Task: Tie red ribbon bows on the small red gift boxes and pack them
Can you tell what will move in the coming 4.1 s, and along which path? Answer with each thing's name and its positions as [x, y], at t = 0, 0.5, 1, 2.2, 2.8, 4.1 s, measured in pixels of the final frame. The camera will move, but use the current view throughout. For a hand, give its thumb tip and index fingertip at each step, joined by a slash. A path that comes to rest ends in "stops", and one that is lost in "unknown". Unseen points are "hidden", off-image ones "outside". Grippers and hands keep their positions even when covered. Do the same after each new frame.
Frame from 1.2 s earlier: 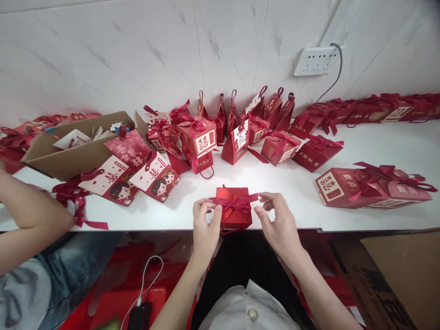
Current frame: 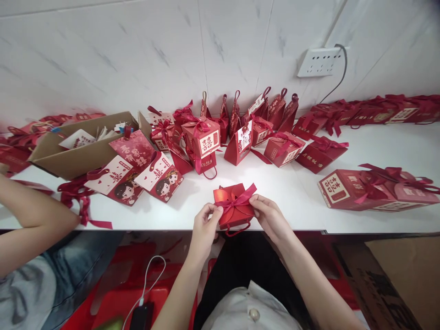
left hand: [220, 206]/[217, 217] [218, 206]/[217, 216] [220, 208]/[219, 215] [223, 213]/[235, 200] [224, 212]/[236, 199] [219, 206]/[214, 217]
right hand: [249, 199]/[253, 207] [255, 198]/[258, 204] [233, 204]/[229, 202] [236, 182]/[236, 185] [251, 187]/[252, 195] [251, 196]/[256, 207]

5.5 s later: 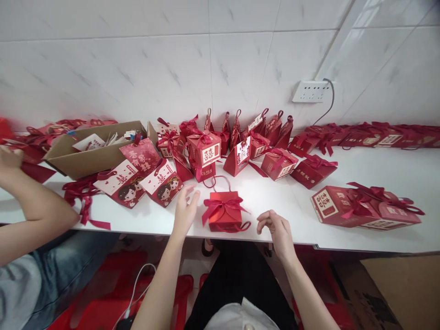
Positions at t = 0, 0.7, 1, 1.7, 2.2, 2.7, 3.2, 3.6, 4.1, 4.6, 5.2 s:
left hand: [200, 192]/[199, 187] [209, 210]/[212, 202] [214, 218]/[222, 212] [216, 208]/[225, 205] [220, 208]/[228, 207] [222, 209]/[227, 205] [220, 204]/[228, 203] [220, 203]/[222, 194] [207, 198]/[206, 209] [208, 199]/[202, 214] [208, 201]/[203, 214]
right hand: [268, 208]/[256, 222] [238, 212]/[241, 225] [236, 215]/[239, 226] [232, 213]/[236, 225] [231, 222]/[239, 238] [233, 226]/[235, 242] [207, 232]/[210, 245] [239, 216]/[241, 224] [232, 195]/[234, 202] [232, 195]/[240, 208] [234, 198]/[240, 210]

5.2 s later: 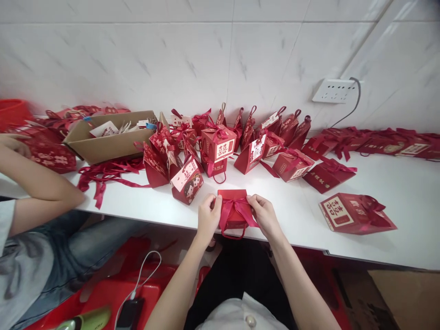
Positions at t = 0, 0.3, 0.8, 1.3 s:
left hand: [220, 196]/[214, 209] [228, 197]/[219, 208] [228, 205]/[217, 187] [226, 233]/[215, 192]
right hand: [246, 195]/[251, 207] [245, 195]/[252, 208] [241, 205]/[244, 190] [241, 212]/[243, 191]

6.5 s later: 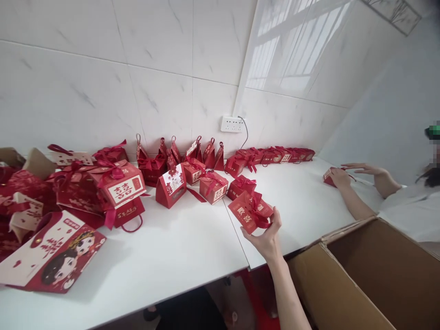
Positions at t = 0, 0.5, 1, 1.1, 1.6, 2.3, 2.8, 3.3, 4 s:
red gift box with gold characters and ribbon: [252, 212] [194, 249] [162, 260] [162, 260] [160, 267] [164, 271] [151, 266] [103, 300] [152, 265]
right hand: [244, 226]/[274, 207] [190, 274]/[214, 230] [190, 259]/[190, 263] [190, 245]/[190, 253] [167, 233]/[169, 237] [194, 230]/[197, 236] [220, 206]/[222, 212] [137, 181]/[149, 184] [162, 234]/[160, 239]

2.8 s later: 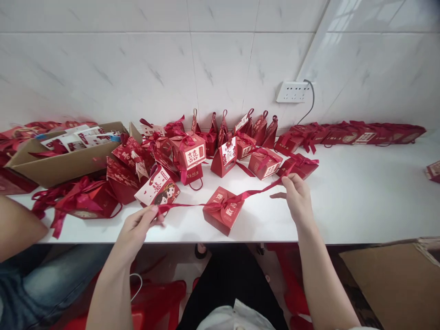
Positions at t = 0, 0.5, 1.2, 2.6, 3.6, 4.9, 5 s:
red gift box with gold characters and ribbon: [223, 210] [212, 215] [221, 210] [224, 208] stops
left hand: [158, 206]/[161, 220] [208, 145]/[217, 132] [204, 193]/[205, 195] [218, 192]/[218, 195] [217, 192]/[218, 194] [204, 165]/[199, 177] [198, 163]/[193, 169]
right hand: [281, 175]/[282, 181] [234, 133]/[237, 139] [229, 189]/[227, 193] [222, 192]/[224, 195] [226, 192]/[223, 192] [222, 190]/[222, 191] [222, 192]/[221, 194]

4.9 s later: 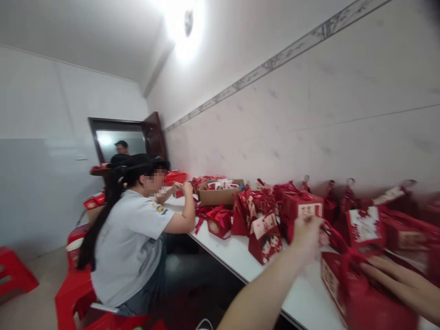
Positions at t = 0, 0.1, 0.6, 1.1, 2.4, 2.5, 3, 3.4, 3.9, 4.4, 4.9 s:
red gift box with gold characters and ribbon: [364, 293] [363, 290] [364, 282] [366, 262] [356, 254] [357, 250] [359, 245] [362, 249] [374, 253] [382, 253] [382, 252]
left hand: [327, 212]/[319, 222] [319, 207]/[312, 211] [308, 181]/[310, 178] [342, 171]/[340, 165] [329, 177]/[331, 168] [330, 177]/[332, 169] [334, 178]/[334, 172] [339, 181]/[340, 173] [342, 180]/[343, 171] [367, 188]/[373, 177] [373, 188]/[369, 202]
right hand: [354, 265]/[356, 271] [355, 263]/[354, 271] [364, 251]/[373, 265] [362, 236]/[356, 233] [367, 250]/[380, 250] [367, 248]/[382, 246] [380, 219]/[382, 230] [371, 190]/[391, 199] [384, 182]/[400, 193] [379, 183]/[393, 195] [372, 197]/[382, 191]

